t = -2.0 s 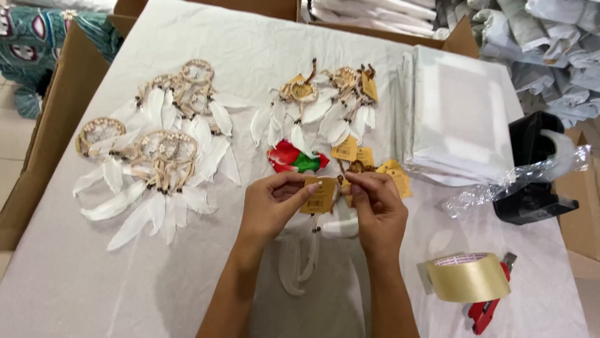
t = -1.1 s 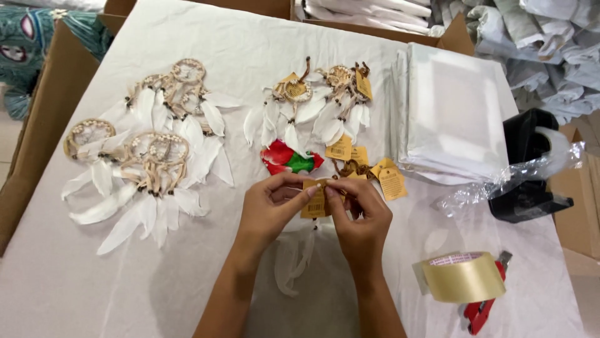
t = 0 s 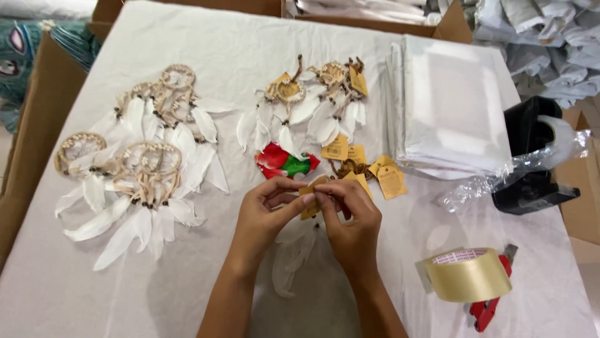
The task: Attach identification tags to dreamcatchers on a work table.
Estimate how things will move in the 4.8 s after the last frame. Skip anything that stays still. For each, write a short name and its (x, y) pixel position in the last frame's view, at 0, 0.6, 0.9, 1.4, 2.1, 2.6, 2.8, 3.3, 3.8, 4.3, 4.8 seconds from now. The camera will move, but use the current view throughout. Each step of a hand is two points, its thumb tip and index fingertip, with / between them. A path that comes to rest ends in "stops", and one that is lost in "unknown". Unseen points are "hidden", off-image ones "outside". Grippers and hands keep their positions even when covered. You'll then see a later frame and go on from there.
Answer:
yellow paper tag with brown cord: (310, 203) (310, 201) (307, 203) (307, 213) (307, 216) (305, 219) (304, 220) (305, 225) (308, 226) stops
small white-feathered dreamcatcher: (311, 223) (309, 222) (309, 225) (304, 231) (304, 236) (303, 239) (304, 239) (303, 245) (305, 246) (305, 247) (307, 241)
left hand: (315, 198)/(306, 184) (319, 204)/(310, 187) (312, 206)/(304, 187) (305, 197)/(302, 187) (301, 208)/(302, 193) (304, 207)/(304, 197) (304, 208)/(303, 196) (304, 216)/(302, 203) stops
right hand: (317, 189)/(316, 188) (318, 190)/(322, 190) (316, 191)/(313, 191) (308, 196)/(315, 194) (312, 203)/(317, 194) (308, 207)/(307, 189) (309, 207)/(312, 191) (306, 215)/(310, 203) (308, 210)/(311, 202) (309, 212)/(310, 203) (312, 208)/(311, 200)

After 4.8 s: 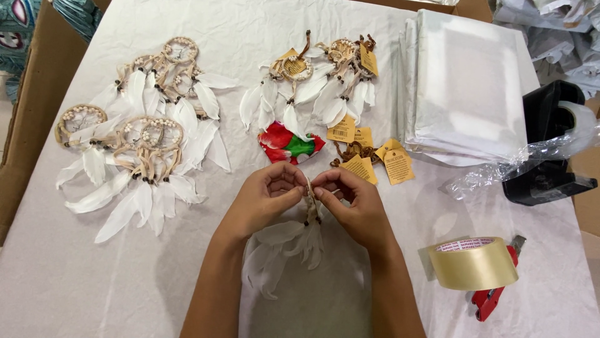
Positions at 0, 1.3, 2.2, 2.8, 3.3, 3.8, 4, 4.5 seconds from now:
yellow paper tag with brown cord: (312, 205) (311, 200) (317, 198) (319, 199) (319, 194) (318, 192) (317, 192) (305, 191)
small white-feathered dreamcatcher: (308, 222) (308, 219) (307, 220) (303, 222) (302, 217) (301, 215) (302, 215) (294, 217)
left hand: (305, 194)/(305, 182) (308, 189)/(305, 179) (311, 192)/(306, 175) (309, 188)/(306, 174) (307, 185)/(302, 171) (303, 182)/(305, 160) (304, 179)/(306, 159) (293, 168)/(296, 161)
right hand: (314, 189)/(313, 180) (312, 184)/(315, 184) (316, 185)/(319, 180) (321, 182)/(321, 174) (325, 178)/(324, 173) (323, 177)/(323, 172) (322, 178)/(321, 173) (315, 182)/(315, 176)

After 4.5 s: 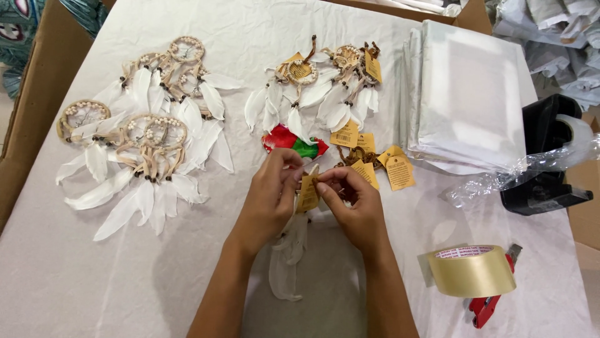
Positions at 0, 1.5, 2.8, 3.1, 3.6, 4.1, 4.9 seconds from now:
yellow paper tag with brown cord: (308, 192) (310, 191) (314, 191) (312, 192) (316, 190) (322, 193) (321, 202)
left hand: (298, 169)/(301, 163) (296, 164)/(298, 159) (301, 162)/(301, 156) (301, 164)/(298, 156) (302, 161)/(298, 149) (310, 170)/(309, 162) (317, 176)/(313, 167)

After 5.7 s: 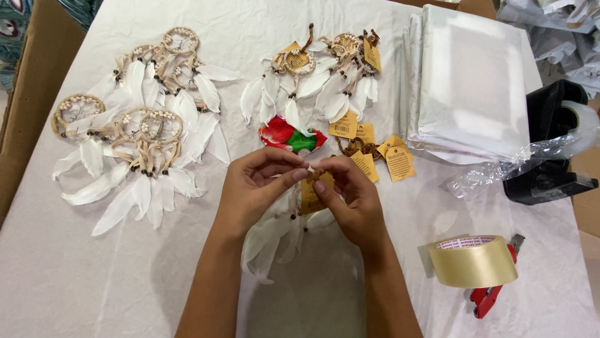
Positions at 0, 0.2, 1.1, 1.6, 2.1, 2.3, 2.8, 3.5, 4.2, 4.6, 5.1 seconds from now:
yellow paper tag with brown cord: (314, 194) (315, 194) (306, 194) (311, 178) (306, 185) (297, 186) (306, 196) (303, 193) (297, 188) (290, 181) (305, 204)
small white-feathered dreamcatcher: (294, 215) (294, 215) (297, 219) (296, 206) (282, 198) (284, 203) (285, 210) (277, 208) (284, 206) (281, 204) (287, 214)
left hand: (306, 173)/(301, 156) (306, 170)/(299, 154) (285, 150)/(276, 143) (282, 148)/(273, 142) (280, 145)/(271, 141) (300, 157)/(289, 148) (308, 167)/(299, 157) (300, 153)/(291, 146) (267, 137)/(258, 135) (297, 155)/(288, 146) (285, 141)/(277, 138)
right hand: (317, 183)/(313, 165) (314, 182)/(312, 173) (306, 197)/(305, 164) (324, 176)/(323, 168) (314, 178)/(317, 180) (313, 181)/(316, 161) (313, 181)/(306, 181) (303, 182)/(300, 171) (304, 184)/(314, 186) (308, 182)/(296, 164) (301, 182)/(288, 190)

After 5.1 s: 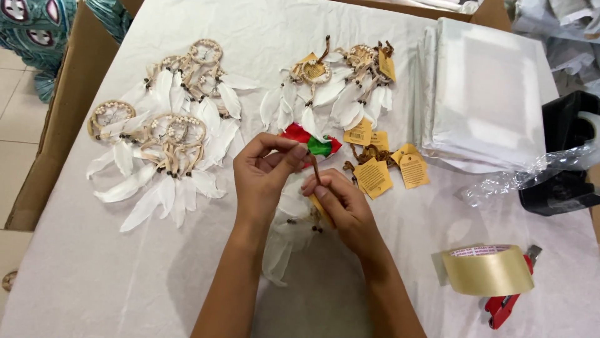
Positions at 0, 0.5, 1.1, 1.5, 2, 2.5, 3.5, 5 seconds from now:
yellow paper tag with brown cord: (322, 209) (299, 187) (319, 188) (313, 206) (323, 190) (335, 189) (334, 193) (302, 153)
small white-feathered dreamcatcher: (305, 218) (296, 209) (296, 199) (291, 213) (302, 205) (321, 208) (322, 211) (299, 186)
left hand: (305, 149)/(297, 145) (299, 142)/(293, 141) (305, 145)/(298, 142) (279, 136)/(271, 135) (277, 132)/(266, 119) (312, 169)/(312, 182) (316, 185)/(317, 186) (277, 140)/(282, 145)
right hand: (318, 187)/(305, 195) (313, 184)/(324, 177) (310, 185)/(318, 187) (306, 204)/(318, 205) (315, 188)/(322, 189) (339, 174)/(335, 184) (340, 176)/(338, 189) (319, 204)/(312, 192)

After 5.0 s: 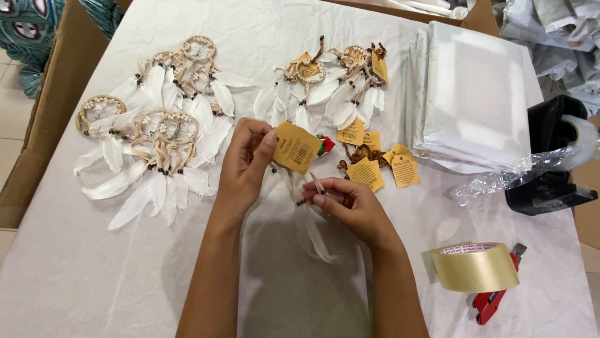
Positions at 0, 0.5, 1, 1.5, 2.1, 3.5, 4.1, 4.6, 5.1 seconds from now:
yellow paper tag with brown cord: (295, 147) (316, 165) (339, 157) (357, 151) (365, 152) (331, 181) (322, 181) (315, 182) (314, 182)
small white-feathered dreamcatcher: (292, 180) (308, 191) (320, 181) (325, 171) (328, 173) (330, 200) (331, 195) stops
left hand: (271, 134)/(276, 139) (307, 151)/(306, 149) (333, 198)/(334, 166) (321, 198)/(322, 188) (306, 175)/(310, 179) (318, 171)/(320, 157) (320, 179)/(318, 142) (322, 187)/(323, 134) (321, 199)/(321, 140)
right hand: (312, 199)/(306, 187) (344, 167)/(331, 152) (352, 168)/(356, 160) (368, 160)/(371, 154) (382, 157)/(383, 153) (357, 168)/(349, 161) (353, 168)/(348, 160) stops

